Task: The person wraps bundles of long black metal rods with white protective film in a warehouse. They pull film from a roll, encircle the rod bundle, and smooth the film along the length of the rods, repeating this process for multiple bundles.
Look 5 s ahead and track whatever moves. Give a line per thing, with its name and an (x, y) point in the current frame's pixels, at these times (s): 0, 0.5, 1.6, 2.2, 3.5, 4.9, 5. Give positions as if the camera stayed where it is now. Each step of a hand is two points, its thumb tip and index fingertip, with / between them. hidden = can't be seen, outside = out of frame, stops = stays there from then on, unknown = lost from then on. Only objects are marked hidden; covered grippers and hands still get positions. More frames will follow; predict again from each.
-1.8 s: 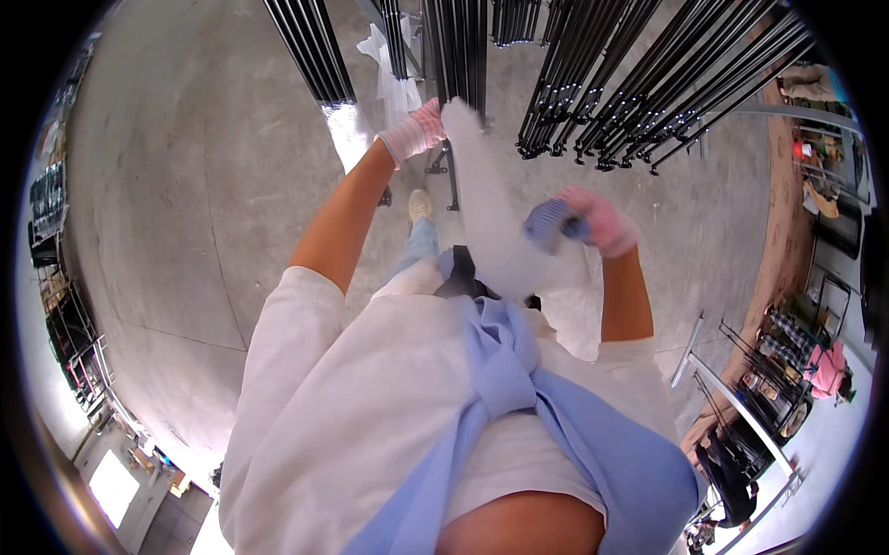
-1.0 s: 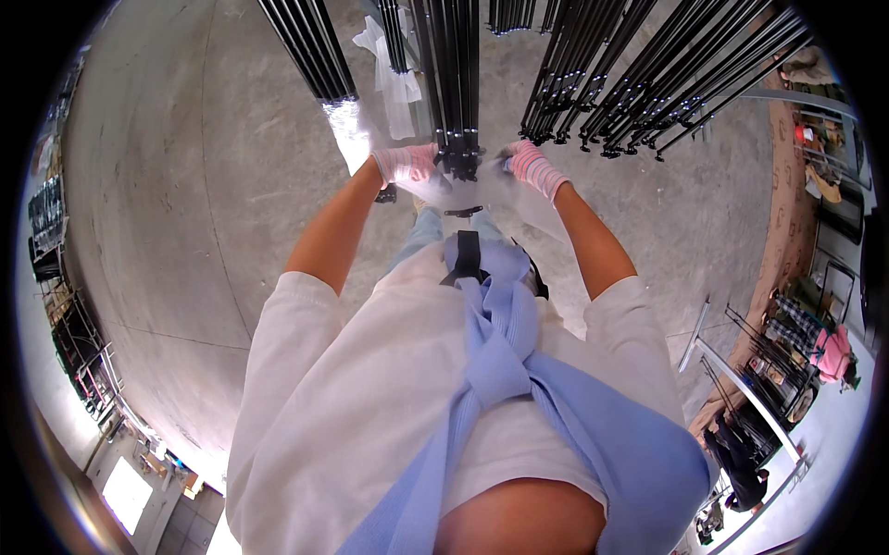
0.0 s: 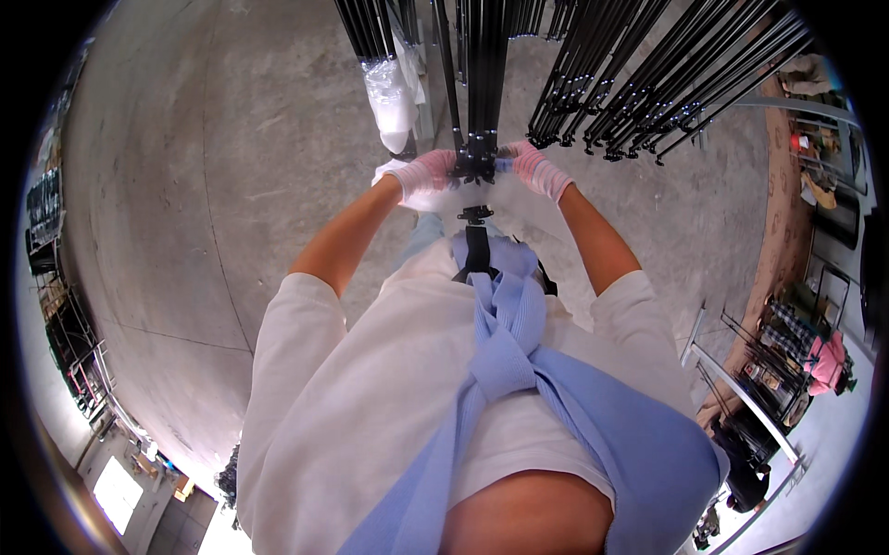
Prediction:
white foam wrapping strip: (465, 197) (459, 198) (471, 198) (460, 197) (437, 204) (440, 188) (438, 188)
bundle of black metal rods: (483, 75) (480, 63) (474, 50) (481, 43) (417, 46) (425, 38) (423, 38)
left hand: (459, 174)/(464, 177) (449, 173)/(458, 174) (436, 174)/(432, 172) (442, 167)/(444, 161) (409, 164)/(418, 167) (408, 148)/(404, 146) (405, 149)/(401, 147)
right hand: (502, 167)/(491, 163) (498, 177)/(490, 167) (489, 175)/(490, 167) (491, 176)/(494, 169) (470, 189)/(467, 183) (480, 163)/(480, 169) (480, 163)/(479, 168)

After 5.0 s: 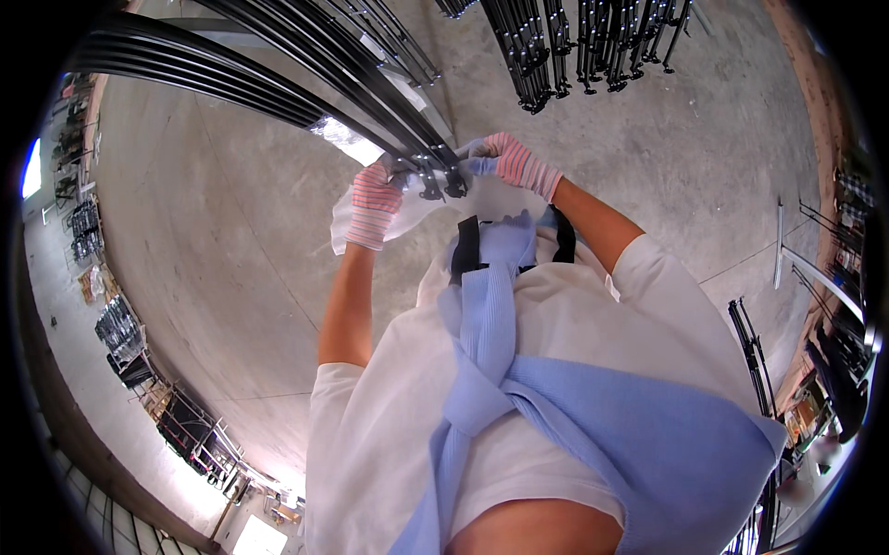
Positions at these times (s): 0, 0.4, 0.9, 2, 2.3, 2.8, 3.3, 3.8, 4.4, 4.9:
white foam wrapping strip: (442, 207) (424, 189) (481, 172) (489, 179) (470, 194) (493, 195) (493, 191) (500, 178) (475, 181) (485, 170)
bundle of black metal rods: (347, 76) (369, 71) (375, 72) (397, 72) (394, 73) (391, 78) (391, 81) (386, 78) stops
left hand: (398, 180)/(391, 181) (397, 171)/(404, 159) (384, 124)/(387, 111) (442, 168)/(447, 164) (419, 163)/(383, 149) (429, 157)/(447, 133) (424, 161)/(448, 140) (425, 163)/(450, 139) (430, 209)/(434, 158) (409, 199)/(406, 197)
right hand: (467, 167)/(469, 171) (457, 146)/(458, 145) (455, 148)/(455, 143) (464, 146)/(462, 141) (466, 139)/(463, 135) (471, 161)/(470, 151) (483, 157)/(481, 149) (485, 144)/(478, 136) (459, 140)/(451, 125) (457, 141)/(432, 131)

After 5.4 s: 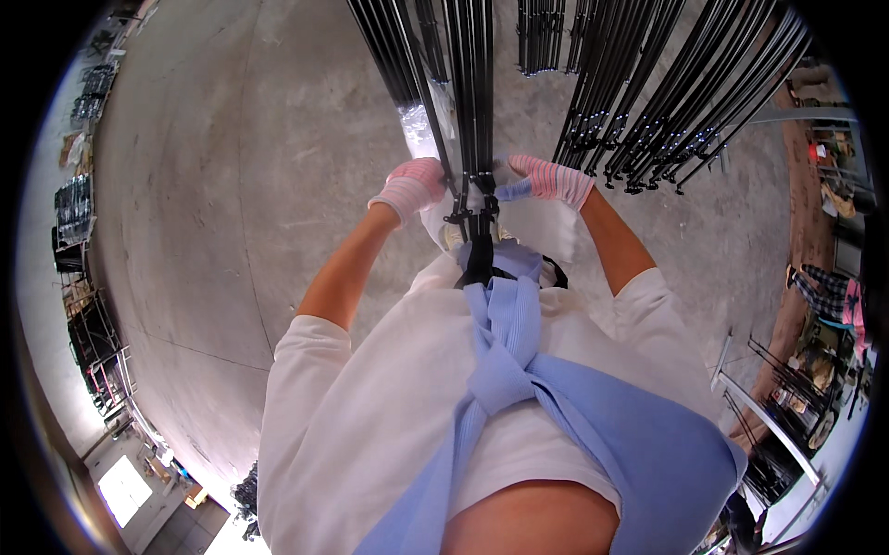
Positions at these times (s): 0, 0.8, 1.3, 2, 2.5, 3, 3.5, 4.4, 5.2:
white foam wrapping strip: (521, 218) (511, 223) (500, 226) (506, 213) (500, 206) (533, 165) (477, 204) (498, 190) (472, 198)
left hand: (433, 185)/(434, 181) (424, 199)/(421, 196) (431, 193)/(424, 192) (479, 192)/(448, 156) (476, 189)/(477, 172) (472, 187)/(483, 173) (429, 200)/(413, 152) (484, 202)/(493, 182) (445, 174)/(459, 158)
right hand: (502, 198)/(484, 170) (489, 188)/(491, 178) (491, 188)/(499, 183) (496, 190)/(479, 181) (514, 185)/(507, 177) (484, 207)/(502, 201) (482, 199)/(471, 175) (489, 203)/(488, 179) (491, 169)/(472, 155)

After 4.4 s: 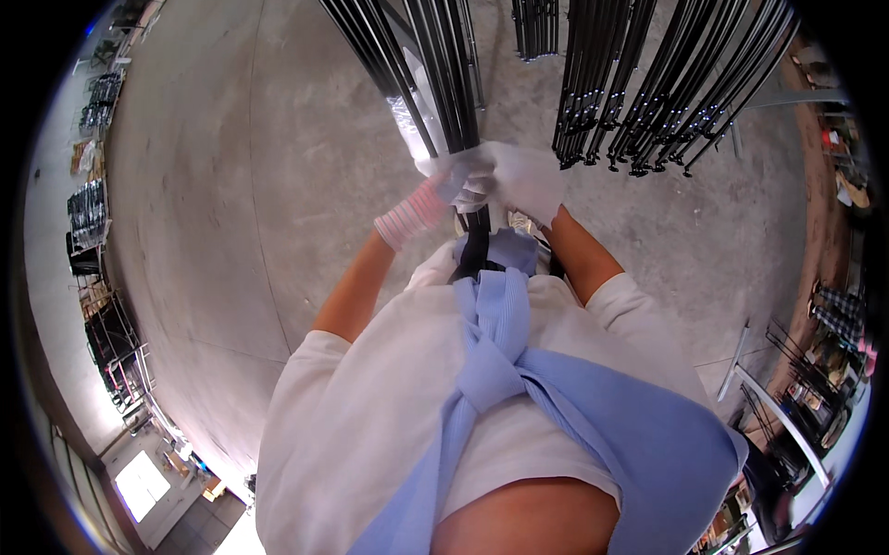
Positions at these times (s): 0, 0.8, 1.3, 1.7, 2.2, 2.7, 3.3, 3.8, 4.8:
white foam wrapping strip: (486, 173) (462, 183) (448, 178) (463, 189) (493, 204) (503, 199) (490, 190) (494, 189) (465, 194)
bundle of black metal rods: (446, 75) (442, 82) (450, 87) (451, 93) (460, 98) (456, 111) (453, 98) (459, 96) (452, 88)
left hand: (472, 185)/(482, 165) (432, 160)/(447, 143) (362, 147)/(352, 134) (431, 144)/(454, 143) (455, 170)/(473, 148) (429, 196)/(421, 187) (461, 182)/(422, 158) (469, 186)/(472, 169) (408, 161)/(415, 142)
right hand: (477, 187)/(476, 163) (480, 152)/(461, 140) (479, 167)/(466, 145) (498, 184)/(497, 164) (505, 181)/(494, 161) (492, 160)/(490, 159) (485, 159)/(479, 161) (524, 141)/(523, 140) (472, 199)/(459, 190)

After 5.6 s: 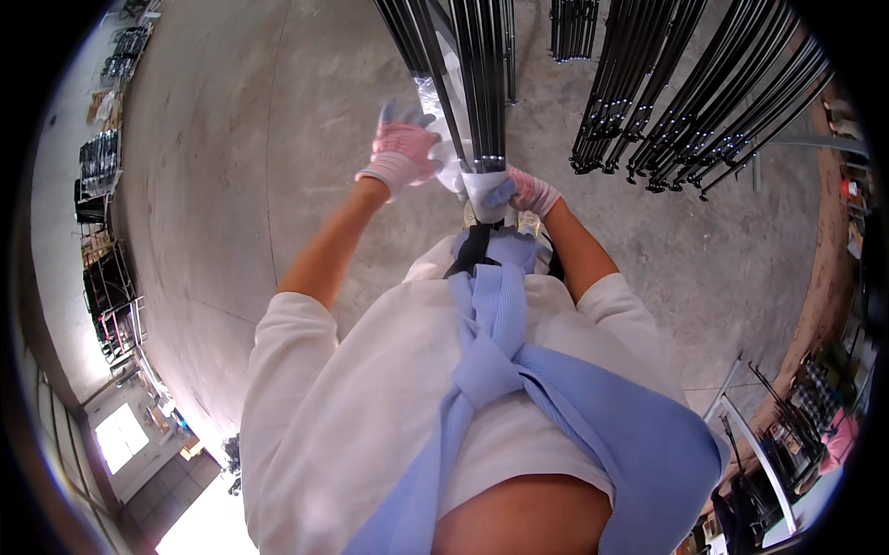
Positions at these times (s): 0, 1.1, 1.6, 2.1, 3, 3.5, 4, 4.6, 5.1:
white foam wrapping strip: (482, 189) (511, 155) (508, 163) (488, 168) (481, 171) (493, 184) (503, 182) (496, 183) (494, 179)
bundle of black metal rods: (481, 83) (489, 79) (490, 77) (487, 75) (494, 52) (500, 22) outside outside outside
left hand: (434, 160)/(435, 140) (487, 155)/(459, 122) (491, 160)/(498, 145) (488, 168)/(496, 157) (447, 151)/(466, 141) (469, 167)/(483, 154) (475, 169)/(479, 163) (474, 165)/(478, 163) (475, 168)/(484, 155)
right hand: (490, 191)/(468, 177) (506, 192)/(492, 181) (531, 200)/(529, 178) (487, 169)/(476, 163) (462, 183)/(452, 176) (470, 169)/(468, 177) (486, 206)/(485, 201) (486, 177)/(477, 173) (483, 45)/(454, 44)

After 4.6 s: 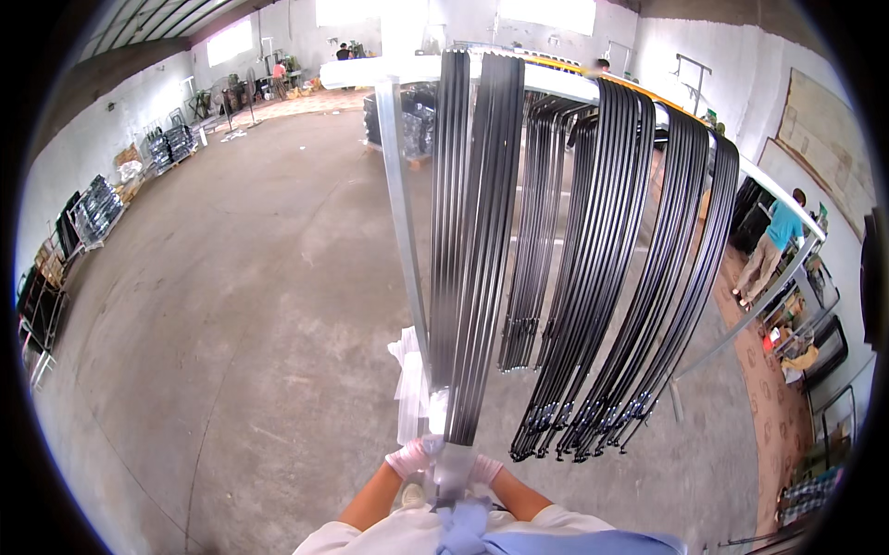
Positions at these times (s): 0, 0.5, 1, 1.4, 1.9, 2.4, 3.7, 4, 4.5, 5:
white foam wrapping strip: (453, 468) (455, 464) (490, 470) (499, 471) (488, 466) (481, 469) (484, 441) stops
bundle of black metal rods: (486, 250) (497, 299) (528, 334) (544, 306) (528, 261) (519, 261) (539, 244) (538, 250) (521, 267) (502, 274)
black rod bundle with shiny plastic-covered end: (447, 236) (447, 236) (447, 236) (447, 236) (447, 236) (447, 236) (447, 236) (447, 236) (430, 244) (414, 241)
left hand: (437, 453)/(441, 452) (440, 456)/(449, 446) (483, 452)/(498, 447) (479, 468)/(491, 456) (468, 459)/(480, 453) (478, 459)/(484, 451) (487, 430)/(486, 429) (456, 367)/(449, 350) (444, 266)/(453, 258) (431, 267)/(438, 258)
right hand: (444, 463)/(437, 459) (473, 375)/(453, 370) (518, 399)/(497, 396) (533, 401)/(509, 402) (492, 404)/(487, 394) (487, 406)/(480, 396) (493, 374)/(490, 369) (498, 374)/(495, 366) (491, 366)/(481, 373) (477, 368)/(473, 367)

